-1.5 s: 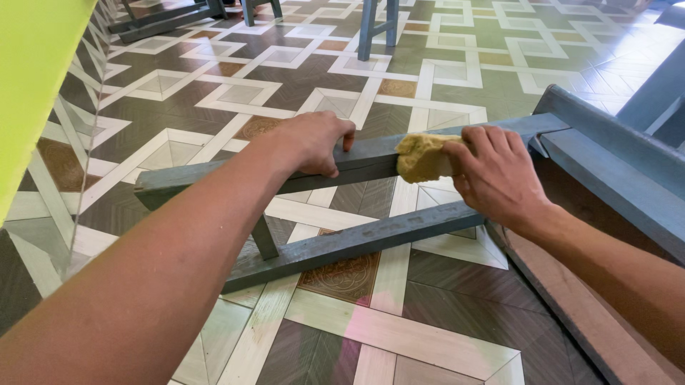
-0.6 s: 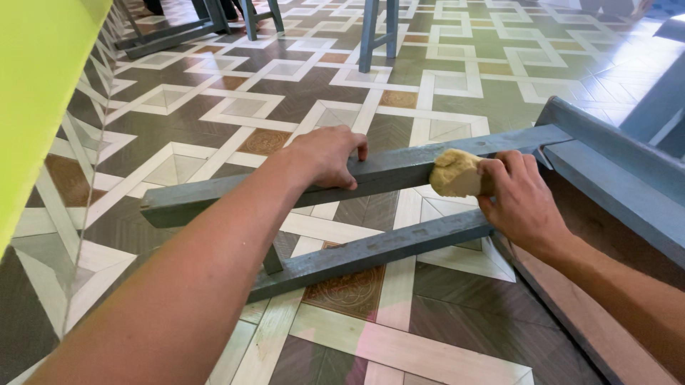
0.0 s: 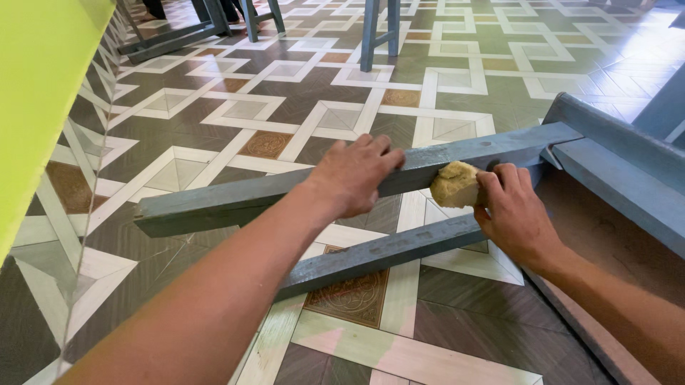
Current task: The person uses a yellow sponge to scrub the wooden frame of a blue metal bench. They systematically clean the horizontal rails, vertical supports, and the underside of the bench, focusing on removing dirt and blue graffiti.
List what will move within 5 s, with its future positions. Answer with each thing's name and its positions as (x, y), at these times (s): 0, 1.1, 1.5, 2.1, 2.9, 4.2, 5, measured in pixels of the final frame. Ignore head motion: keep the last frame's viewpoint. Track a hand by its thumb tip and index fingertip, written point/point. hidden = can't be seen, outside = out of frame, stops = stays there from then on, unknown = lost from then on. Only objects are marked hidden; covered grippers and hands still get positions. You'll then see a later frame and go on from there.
yellow sponge: (456, 185) (442, 212) (406, 220) (445, 213) (417, 219) (407, 226) (438, 222)
left hand: (370, 189)/(399, 162) (404, 225)/(411, 221) (383, 247)/(391, 235) (400, 247)/(414, 232) (389, 255)/(395, 244) (389, 246)/(396, 221) (415, 237)/(425, 221)
right hand: (478, 209)/(481, 177) (461, 230)/(452, 204) (423, 236)/(414, 213) (469, 223)/(457, 207) (434, 230)/(430, 212) (421, 239)/(409, 219) (456, 238)/(444, 216)

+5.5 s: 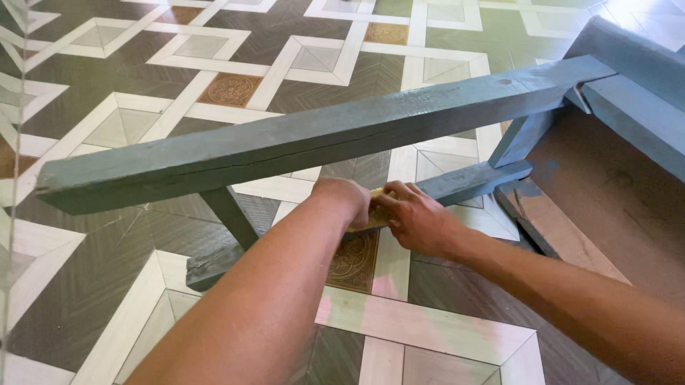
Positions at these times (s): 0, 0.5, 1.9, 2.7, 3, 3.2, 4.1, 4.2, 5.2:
yellow sponge: (377, 210) (406, 194) (375, 200) (356, 205) (342, 208) (367, 203) (331, 213) (315, 218) (286, 224)
left hand: (358, 218)/(363, 201) (383, 222)/(388, 203) (351, 234)/(357, 214) (335, 223)/(336, 192) (324, 219)/(328, 192) (347, 212)/(353, 188) (310, 234)/(318, 199) (295, 240)/(302, 203) (271, 255)/(273, 219)
right hand: (393, 224)/(374, 200) (425, 214)/(403, 190) (397, 217)/(385, 192) (366, 226)/(353, 204) (354, 225)/(342, 206) (379, 218)/(367, 198) (343, 234)/(331, 201) (328, 238)/(315, 207) (305, 238)/(289, 218)

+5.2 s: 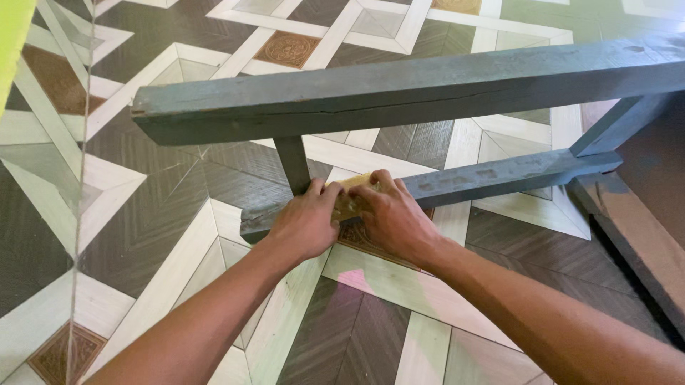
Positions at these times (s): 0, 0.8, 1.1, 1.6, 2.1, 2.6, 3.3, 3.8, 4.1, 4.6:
yellow sponge: (351, 197) (327, 211) (294, 219) (314, 216) (254, 218) (253, 222) (310, 222) (297, 215) (294, 194) (271, 167)
left hand: (333, 226)/(337, 191) (310, 236)/(315, 210) (275, 243)/(280, 214) (297, 245)/(301, 216) (228, 243)/(234, 216) (236, 251)/(235, 222) (303, 250)/(299, 225) (285, 240)/(255, 201) (279, 219)/(255, 180) (258, 197)/(211, 154)
right hand: (369, 213)/(354, 192) (350, 227)/(336, 208) (323, 244)/(302, 224) (338, 236)/(326, 215) (279, 244)/(262, 215) (280, 248)/(263, 222) (333, 227)/(332, 216) (317, 220)/(320, 187) (315, 203)/(316, 169) (296, 179)/(306, 137)

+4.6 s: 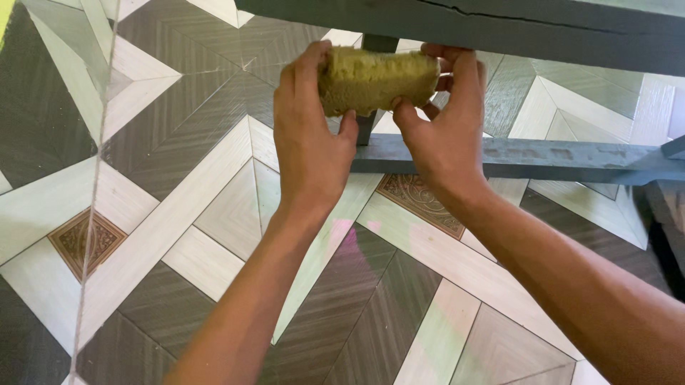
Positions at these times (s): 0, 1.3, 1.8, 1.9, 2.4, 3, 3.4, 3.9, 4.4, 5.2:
yellow sponge: (379, 80) (411, 76) (389, 131) (386, 143) (391, 93) (398, 103) (390, 142) (396, 102) (399, 96) (377, 145)
left hand: (351, 113)/(322, 42) (388, 101)/(360, 45) (369, 150)/(350, 110) (365, 158)/(347, 120) (369, 115)/(344, 68) (377, 120)/(355, 80) (371, 155)/(351, 123) (375, 124)/(349, 81) (375, 121)/(351, 78) (356, 155)/(336, 132)
right hand: (398, 104)/(429, 52) (432, 102)/(470, 51) (410, 150)/(428, 113) (405, 157)/(420, 122) (416, 113)/(446, 59) (419, 123)/(441, 80) (410, 155)/(423, 123) (420, 122)/(437, 77) (421, 118)/(440, 74) (400, 154)/(426, 138)

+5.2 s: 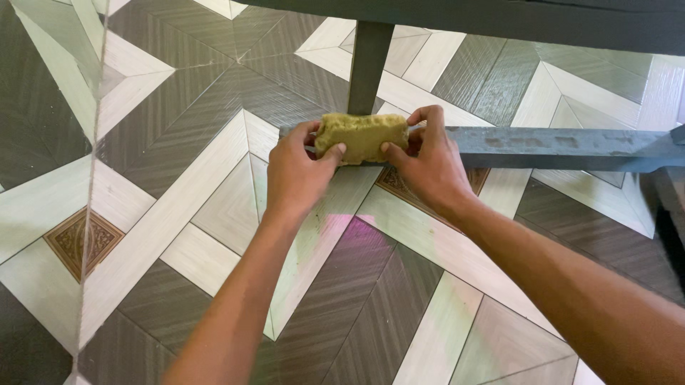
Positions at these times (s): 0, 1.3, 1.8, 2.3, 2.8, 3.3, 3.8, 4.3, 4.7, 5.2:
yellow sponge: (362, 138) (323, 158) (333, 161) (377, 163) (320, 164) (399, 162) (383, 164) (411, 167) (444, 164) (378, 165)
left hand: (340, 149)/(319, 126) (302, 173)/(280, 149) (315, 178)/(293, 155) (356, 179)/(333, 154) (304, 180)/(277, 158) (387, 183)/(361, 153) (363, 182)/(340, 151) (398, 186)/(373, 154) (423, 180)/(406, 149) (357, 178)/(338, 150)
right hand: (387, 146)/(413, 127) (361, 184)/(349, 162) (367, 194)/(361, 162) (409, 194)/(407, 171) (354, 216)/(350, 164) (437, 188)/(436, 168) (410, 200)/(412, 172) (441, 194)/(443, 173) (473, 189)/(474, 174) (409, 207)/(407, 175)

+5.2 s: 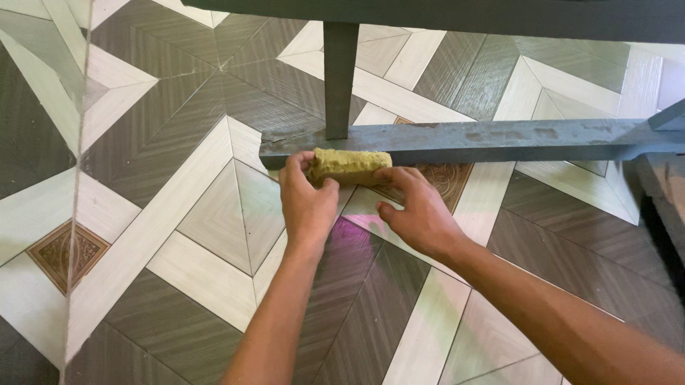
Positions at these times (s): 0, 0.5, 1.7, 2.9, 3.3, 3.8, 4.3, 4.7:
yellow sponge: (351, 166) (428, 163) (448, 151) (500, 137) (447, 139) (488, 137) (500, 135) (517, 150)
left hand: (331, 180)/(312, 153) (411, 179)/(391, 150) (429, 169)/(408, 131) (486, 166)/(470, 124) (437, 165)/(422, 127) (482, 169)/(465, 126) (481, 162)/(476, 129) (489, 170)/(488, 143)
right hand: (383, 205)/(380, 175) (459, 185)/(461, 171) (472, 162)/(484, 150) (531, 158)/(527, 122) (474, 165)/(464, 126) (515, 170)/(502, 127) (510, 176)/(493, 136) (536, 180)/(512, 149)

